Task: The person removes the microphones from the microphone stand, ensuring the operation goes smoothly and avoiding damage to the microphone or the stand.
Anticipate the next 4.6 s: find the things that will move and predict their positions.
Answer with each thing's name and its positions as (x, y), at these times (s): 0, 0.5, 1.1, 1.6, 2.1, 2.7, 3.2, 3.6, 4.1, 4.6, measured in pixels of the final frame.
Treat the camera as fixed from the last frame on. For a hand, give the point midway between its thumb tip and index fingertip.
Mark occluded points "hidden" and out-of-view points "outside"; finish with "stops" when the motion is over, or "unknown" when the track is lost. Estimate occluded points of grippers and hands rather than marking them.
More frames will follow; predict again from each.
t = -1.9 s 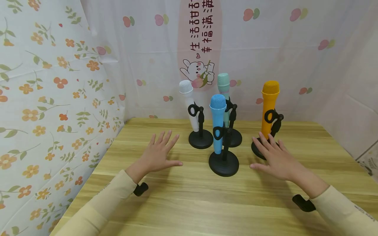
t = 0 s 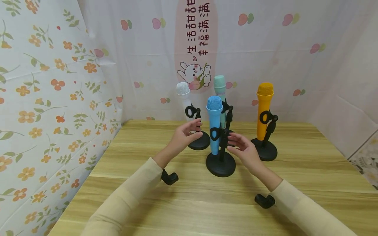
left hand: (203, 126) (210, 121) (215, 116) (217, 116) (217, 117) (217, 117) (216, 117) (217, 116) (216, 115) (215, 112)

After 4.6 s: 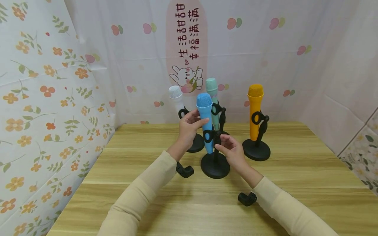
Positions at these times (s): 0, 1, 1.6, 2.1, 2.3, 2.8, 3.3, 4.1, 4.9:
blue microphone: (207, 123) (205, 118) (203, 116) (202, 115) (201, 115) (199, 115) (197, 115) (190, 118) (187, 128)
left hand: (208, 114) (204, 108) (202, 106) (200, 104) (199, 104) (197, 104) (193, 105) (186, 105) (187, 115)

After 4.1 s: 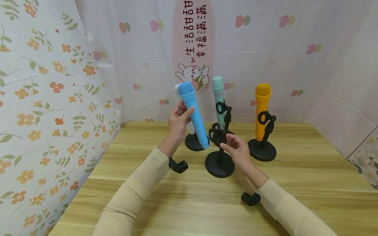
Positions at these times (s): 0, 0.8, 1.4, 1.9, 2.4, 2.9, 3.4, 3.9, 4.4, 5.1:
blue microphone: (196, 116) (193, 126) (186, 138) (177, 147) (167, 154) (160, 158) (152, 161) (141, 164) (130, 168) (122, 174)
black microphone stand: (221, 153) (221, 153) (221, 152) (215, 149) (209, 148) (202, 147) (192, 145) (184, 143) (174, 141) (164, 136)
left hand: (192, 103) (193, 113) (188, 124) (178, 132) (169, 137) (161, 141) (152, 143) (142, 146) (132, 149) (126, 156)
right hand: (225, 140) (226, 139) (224, 138) (219, 136) (212, 135) (204, 134) (195, 132) (185, 130) (174, 127) (162, 122)

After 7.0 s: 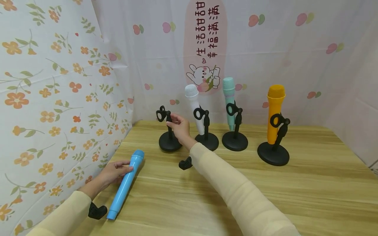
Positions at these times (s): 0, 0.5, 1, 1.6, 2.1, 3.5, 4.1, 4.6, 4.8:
left hand: (134, 166) (134, 168) (134, 168) (134, 168) (133, 168) (130, 167) (128, 156) (134, 146) (137, 143)
right hand: (169, 118) (169, 119) (169, 120) (168, 120) (168, 120) (171, 121) (174, 125) (179, 130) (182, 131)

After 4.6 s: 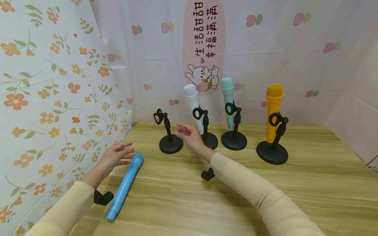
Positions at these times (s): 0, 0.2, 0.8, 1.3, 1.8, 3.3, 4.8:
left hand: (133, 146) (136, 143) (152, 135) (168, 129) (179, 123) (194, 103) (195, 100)
right hand: (179, 129) (181, 131) (191, 133) (201, 132) (212, 128) (211, 117) (208, 118)

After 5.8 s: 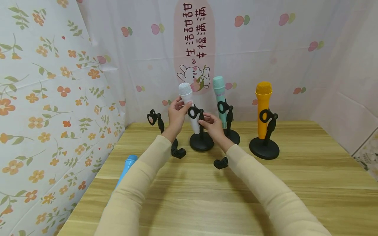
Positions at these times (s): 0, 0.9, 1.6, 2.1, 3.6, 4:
white microphone: (191, 108) (194, 110) (198, 115) (201, 119) (205, 130) (205, 131)
black microphone stand: (201, 130) (205, 134) (209, 139) (212, 144) (215, 157) (215, 158)
left hand: (189, 98) (193, 101) (197, 105) (201, 109) (205, 120) (205, 122)
right hand: (203, 117) (207, 122) (212, 127) (215, 132) (218, 145) (218, 146)

